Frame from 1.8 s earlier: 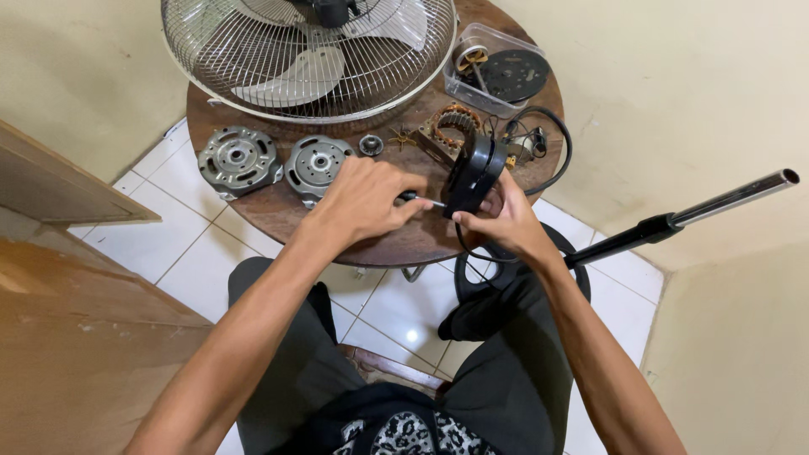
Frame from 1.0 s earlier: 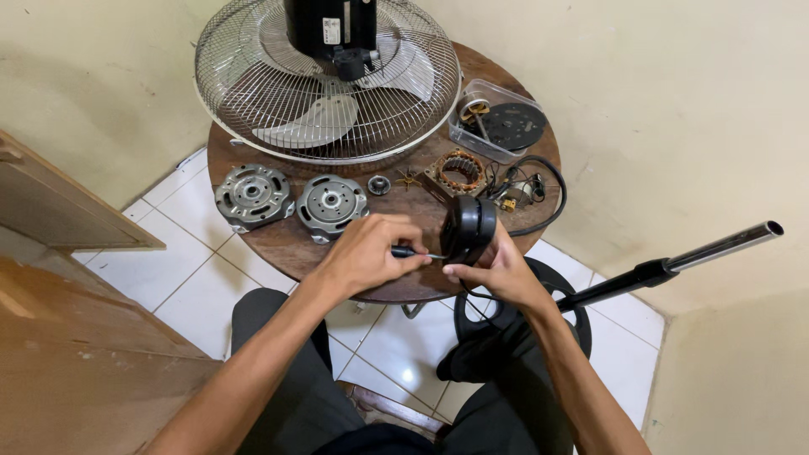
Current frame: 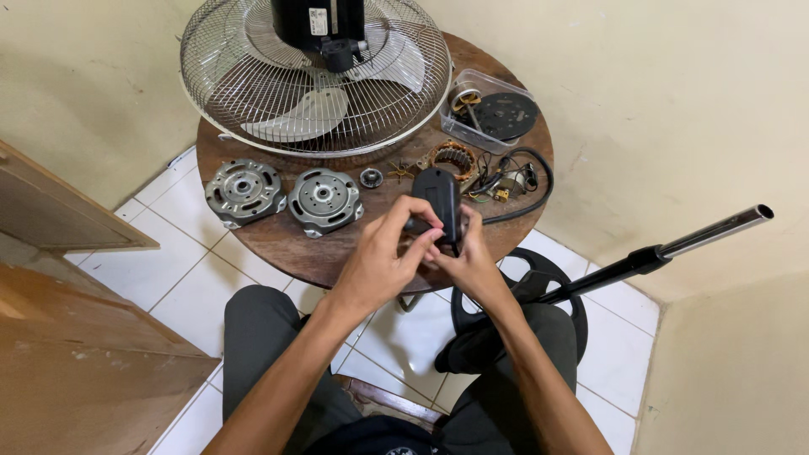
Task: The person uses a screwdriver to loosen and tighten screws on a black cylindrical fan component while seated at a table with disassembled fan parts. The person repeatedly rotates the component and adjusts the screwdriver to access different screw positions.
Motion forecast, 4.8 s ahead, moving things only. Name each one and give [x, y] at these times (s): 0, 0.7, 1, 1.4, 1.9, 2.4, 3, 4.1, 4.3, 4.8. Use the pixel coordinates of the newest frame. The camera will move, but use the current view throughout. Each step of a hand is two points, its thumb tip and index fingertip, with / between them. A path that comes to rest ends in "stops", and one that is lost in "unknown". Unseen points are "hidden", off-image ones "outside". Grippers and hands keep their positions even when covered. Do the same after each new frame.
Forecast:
black plastic fan switch housing: [437, 206] [441, 241] [425, 243] [421, 244] [427, 251] [416, 245] [425, 241] [472, 224] [471, 235] [462, 258]
small black-handled screwdriver: [417, 226] [443, 216] [436, 205] [447, 197] [450, 202] [437, 201] [429, 240] [427, 257] [424, 261] [408, 267]
left hand: [435, 236]/[432, 219] [452, 220]/[449, 212] [457, 211]/[438, 205] [458, 203]/[473, 186] [464, 210]/[462, 197] [447, 211]/[448, 188] [450, 251]/[431, 223] [424, 271]/[425, 253] [417, 270]/[419, 258] [425, 271]/[407, 276]
right hand: [428, 249]/[456, 206] [417, 282]/[425, 225] [429, 237]/[435, 212] [433, 235]/[436, 221] [443, 230]/[448, 213] [413, 261]/[425, 223] [408, 266]/[434, 231] [465, 266]/[460, 219] [456, 281]/[468, 216] [447, 294]/[463, 233]

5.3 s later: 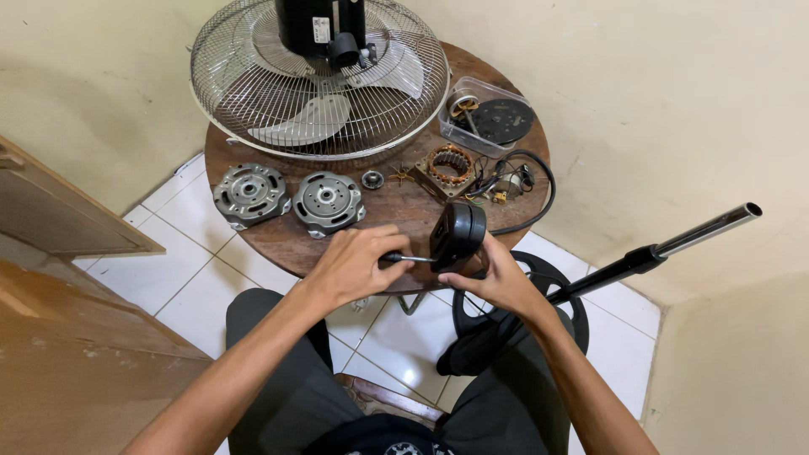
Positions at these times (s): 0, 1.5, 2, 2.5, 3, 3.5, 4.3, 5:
black plastic fan switch housing: [456, 236] [478, 202] [447, 242] [460, 242] [463, 216] [459, 246] [451, 234] [446, 230]
small black-handled screwdriver: [402, 258] [422, 220] [402, 231] [412, 236] [414, 239] [408, 242] [404, 248] [404, 247]
left hand: [405, 266]/[398, 255] [427, 232]/[418, 217] [416, 244]/[409, 244] [419, 241]/[416, 243] [421, 246]/[424, 218] [418, 250]/[412, 240] [405, 253]/[406, 240] [412, 260]/[405, 241]
right hand: [443, 282]/[450, 231] [458, 246]/[470, 193] [440, 259]/[448, 210] [440, 262]/[456, 208] [454, 259]/[464, 195] [442, 277]/[457, 214] [436, 270]/[453, 210] [436, 263]/[452, 209]

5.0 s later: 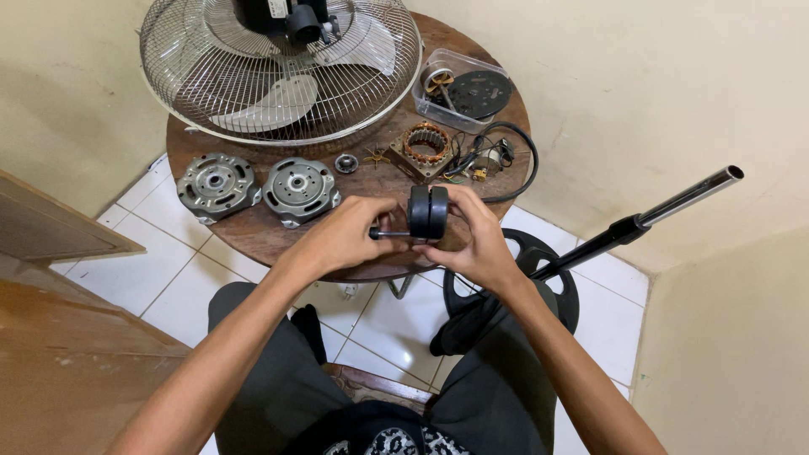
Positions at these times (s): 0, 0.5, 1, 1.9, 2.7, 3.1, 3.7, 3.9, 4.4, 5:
black plastic fan switch housing: [427, 214] [438, 202] [429, 194] [435, 185] [432, 182] [429, 182] [419, 188] [432, 189] [475, 179] [482, 181]
small black-handled screwdriver: [386, 234] [393, 229] [404, 169] [409, 155] [412, 153] [405, 156] [394, 158] [396, 162] [445, 222] [449, 218]
left hand: [395, 247]/[387, 228] [398, 237]/[388, 230] [441, 177]/[420, 154] [439, 160]/[417, 147] [443, 163]/[418, 146] [435, 166]/[415, 146] [415, 162]/[404, 158] [401, 166]/[401, 143] [433, 242]/[448, 220] [412, 231]/[453, 208]
right hand: [419, 249]/[432, 191] [427, 248]/[438, 192] [447, 203]/[432, 188] [460, 192]/[431, 185] [459, 186]/[436, 178] [455, 181]/[427, 180] [437, 195]/[419, 198] [446, 195]/[425, 197] [507, 185]/[464, 184] [486, 229]/[477, 181]

